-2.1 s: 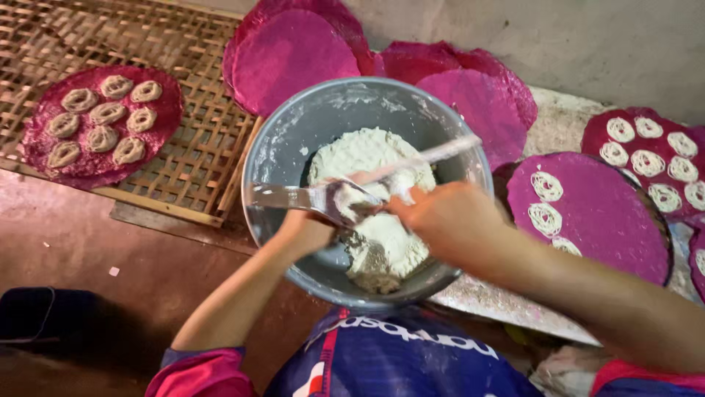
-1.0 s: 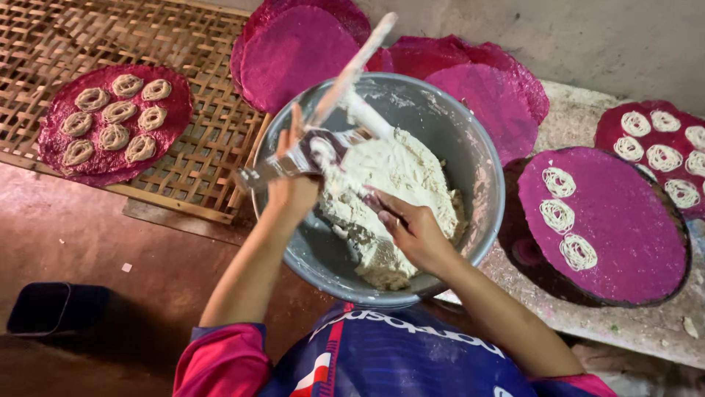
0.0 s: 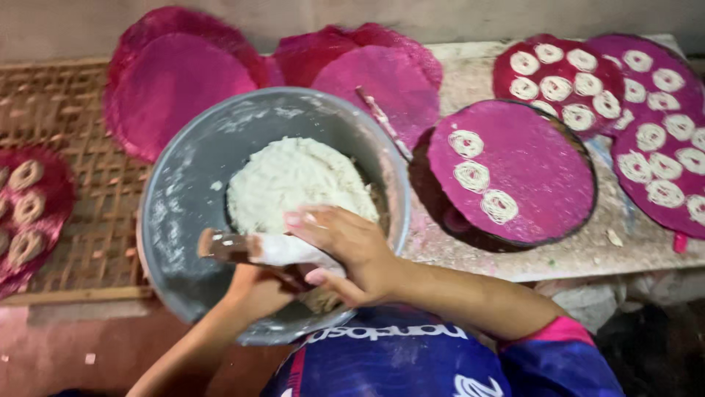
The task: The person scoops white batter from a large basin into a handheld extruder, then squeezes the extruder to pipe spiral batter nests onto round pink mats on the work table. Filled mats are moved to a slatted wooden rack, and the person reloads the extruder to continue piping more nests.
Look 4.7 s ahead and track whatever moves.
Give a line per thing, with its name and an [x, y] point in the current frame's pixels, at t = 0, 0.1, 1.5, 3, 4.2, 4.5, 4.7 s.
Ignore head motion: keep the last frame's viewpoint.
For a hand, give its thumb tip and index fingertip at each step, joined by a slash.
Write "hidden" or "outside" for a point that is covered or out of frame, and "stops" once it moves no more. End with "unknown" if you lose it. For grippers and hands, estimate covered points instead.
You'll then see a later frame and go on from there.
wooden handheld batter extruder: [281, 256] [273, 251] outside [661, 206] [506, 179] [509, 167] [512, 175]
round pink mat on a woven tray: [511, 172] [511, 172] [492, 177] [504, 193] [530, 174] stops
left hand: [314, 278]/[316, 245] [301, 276]/[304, 237] [571, 132]/[574, 127] [485, 121]/[467, 114] [432, 133]/[445, 133] [434, 118]/[450, 120] [434, 129]/[448, 131]
right hand: [310, 277]/[293, 227] [330, 269]/[329, 193] [640, 263]/[661, 245] [592, 255]/[607, 225] [554, 190]/[550, 226] [555, 179]/[552, 209] [554, 185]/[557, 221]

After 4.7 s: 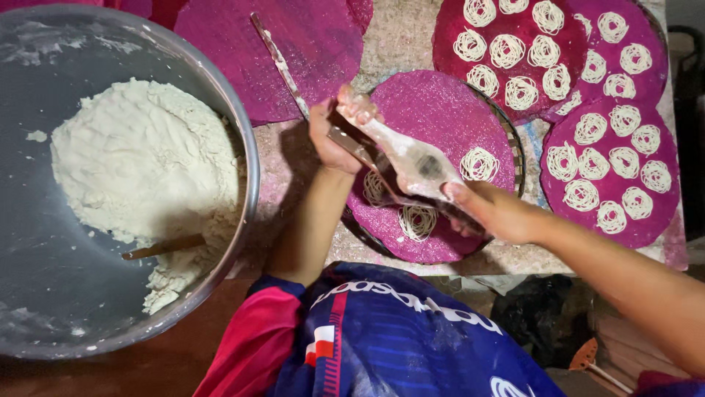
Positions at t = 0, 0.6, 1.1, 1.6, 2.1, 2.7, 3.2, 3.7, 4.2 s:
wooden handheld batter extruder: [410, 165] [422, 145] [418, 152] [403, 113] [406, 94] [418, 86] [459, 151] [451, 134] [453, 123]
left hand: [326, 94]/[341, 99] [358, 121]/[391, 143] [312, 73]/[360, 71] [303, 46]/[330, 64] [308, 27]/[338, 44] [335, 89]/[344, 91] [373, 61]/[401, 90] [366, 66]/[390, 90] [374, 58]/[404, 71]
right hand: [452, 184]/[454, 219] [462, 176]/[451, 180] [464, 161]/[444, 199] [443, 123]/[450, 159] [445, 110]/[455, 142] [456, 115]/[447, 135] [498, 164]/[491, 205] [486, 154]/[494, 178] [493, 143]/[494, 154]

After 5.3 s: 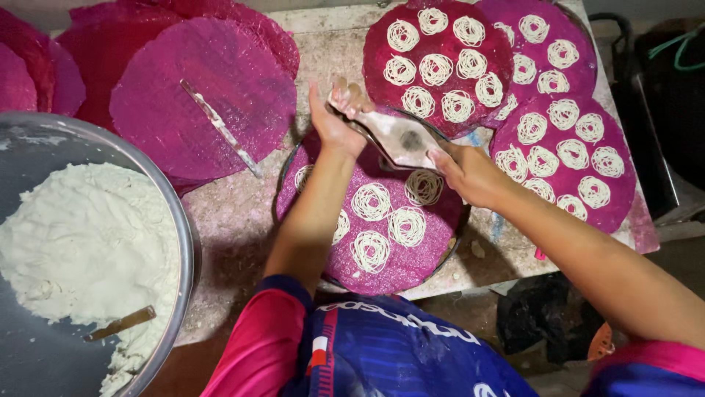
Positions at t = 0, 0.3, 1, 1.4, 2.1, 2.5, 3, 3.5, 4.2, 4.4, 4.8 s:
wooden handheld batter extruder: [397, 138] [400, 123] [423, 128] [459, 99] [487, 171] [501, 181] [505, 184] [475, 148] outside outside [64, 329]
flat wooden batter spatula: [121, 323] [121, 323] [121, 323] [121, 323] [121, 323] [121, 323] [121, 323] [121, 323] [121, 323] [121, 323] [140, 306]
left hand: [314, 77]/[337, 103] [315, 70]/[337, 91] [374, 100]/[411, 125] [391, 136]/[398, 101] [321, 154]/[321, 154] [329, 158]/[322, 158] [286, 134]/[303, 137] [66, 267]/[43, 255] outside [82, 386]/[91, 372] [52, 361]/[92, 333]
right hand: [438, 148]/[444, 155] [438, 136]/[443, 137] [465, 138]/[466, 160] [495, 130]/[478, 144] [513, 214]/[472, 213] [525, 232]/[484, 224] [528, 239]/[489, 229] [498, 194]/[470, 201] outside outside [74, 259]/[28, 260]

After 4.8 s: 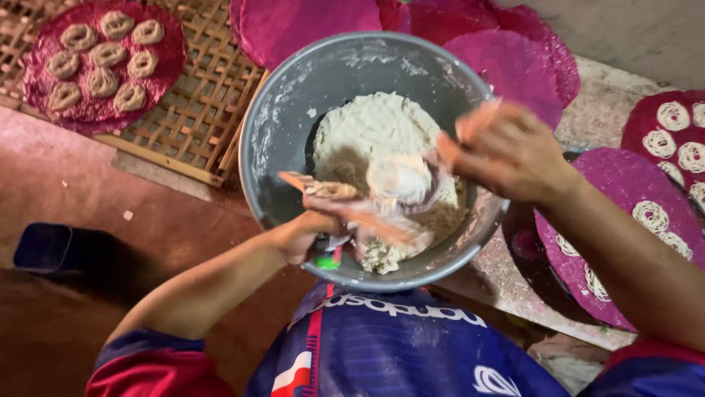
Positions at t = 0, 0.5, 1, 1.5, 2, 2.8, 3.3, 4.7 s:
wooden handheld batter extruder: [380, 204] [296, 182] [298, 186] [299, 180] [303, 180] [340, 189] [299, 153] [316, 168]
flat wooden batter spatula: [378, 221] [372, 216] [384, 216] [427, 246] [390, 216] [408, 189] [372, 147] [376, 175]
left hand: [336, 223]/[356, 220] [318, 207]/[313, 186] [324, 202]/[312, 173] [324, 200]/[313, 173] [327, 199]/[316, 178] [354, 194]/[348, 160] [323, 164]/[302, 126] [334, 183]/[327, 149]
right hand: [454, 157]/[441, 141] [396, 227]/[391, 220] [413, 225]/[417, 224] [439, 246]/[415, 242] [412, 225]/[412, 226] [437, 192]/[423, 180] [417, 181]/[405, 155] [449, 187]/[425, 174]

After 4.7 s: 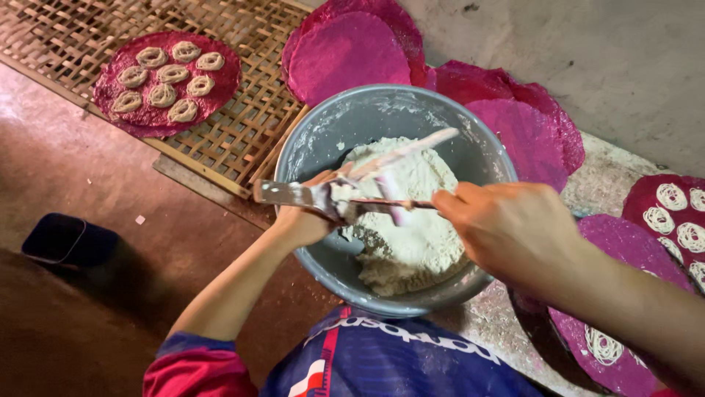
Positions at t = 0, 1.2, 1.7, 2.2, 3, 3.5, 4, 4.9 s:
wooden handheld batter extruder: [339, 193] [332, 160] [338, 192] [313, 168] [502, 315] [627, 289] outside [679, 313]
flat wooden batter spatula: [397, 203] [405, 220] [388, 214] [382, 201] [397, 242] stops
round pink mat on a woven tray: [622, 303] [622, 303] [622, 303] [622, 303] [622, 303] [622, 303] [572, 295] [615, 302]
left hand: [353, 208]/[352, 178] [337, 173]/[307, 128] [350, 216]/[347, 178] [316, 186]/[315, 157] [505, 322]/[512, 291] [577, 312]/[609, 289] [570, 219]/[569, 208] [631, 234]/[667, 223]
right hand: [462, 220]/[442, 206] [407, 229]/[397, 210] [446, 237]/[423, 218] [431, 227]/[419, 216] [565, 357]/[585, 337] outside/[642, 330] outside outside/[643, 358]

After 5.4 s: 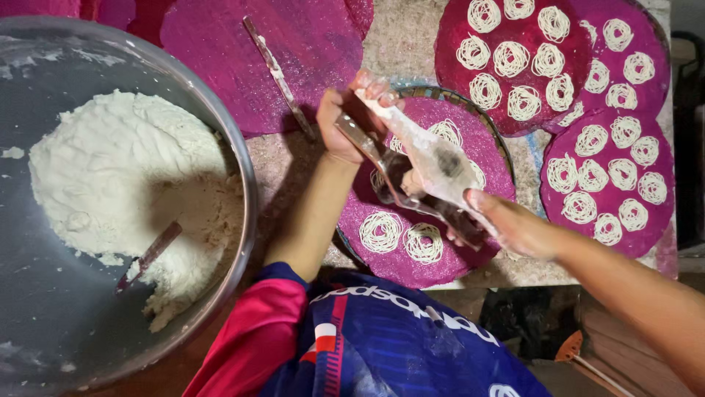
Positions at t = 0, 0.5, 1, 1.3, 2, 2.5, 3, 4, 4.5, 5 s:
wooden handheld batter extruder: [427, 171] [432, 162] [433, 141] [442, 133] [401, 109] [405, 94] [403, 76] [369, 145] [369, 132] [373, 108]
left hand: [339, 91]/[358, 89] [343, 80]/[362, 85] [368, 113]/[392, 139] [357, 130]/[359, 112] [303, 32]/[326, 46] [305, 13]/[329, 26] [336, 60]/[365, 77] [263, 99]/[291, 111] [266, 79]/[293, 92] [306, 104]/[325, 104]
right hand: [475, 193]/[452, 222] [478, 187]/[462, 214] [477, 180]/[464, 187] [481, 175]/[458, 197] [448, 126]/[445, 161] [450, 113]/[451, 141] [446, 106]/[440, 123] [413, 158]/[428, 183] [415, 143]/[429, 162] [416, 139]/[412, 152]

